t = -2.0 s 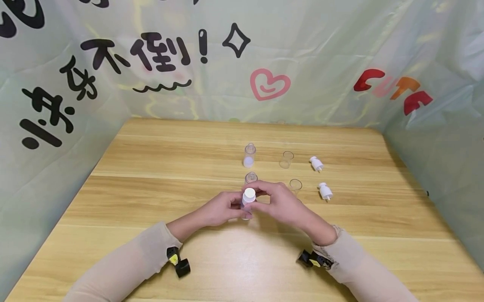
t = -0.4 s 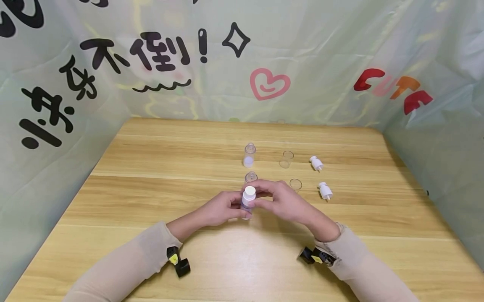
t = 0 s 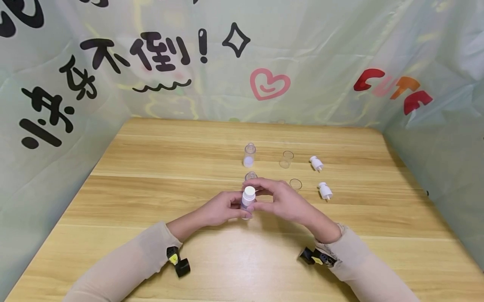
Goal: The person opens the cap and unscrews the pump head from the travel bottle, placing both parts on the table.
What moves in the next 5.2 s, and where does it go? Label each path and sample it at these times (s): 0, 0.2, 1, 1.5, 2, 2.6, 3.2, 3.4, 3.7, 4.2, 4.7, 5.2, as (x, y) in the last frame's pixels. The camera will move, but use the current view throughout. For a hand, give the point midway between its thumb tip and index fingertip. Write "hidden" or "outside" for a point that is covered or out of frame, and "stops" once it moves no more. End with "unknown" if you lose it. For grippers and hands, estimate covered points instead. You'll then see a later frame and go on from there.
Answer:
white pump head: (249, 195) (249, 195) (252, 192) (256, 189) (265, 183) (282, 178) (297, 181) (304, 184) (311, 187) (320, 198) (323, 208) (321, 210)
right hand: (249, 198) (247, 198) (250, 194) (255, 192) (264, 184) (283, 177) (300, 181) (306, 183) (315, 186) (323, 197) (324, 206) (322, 208)

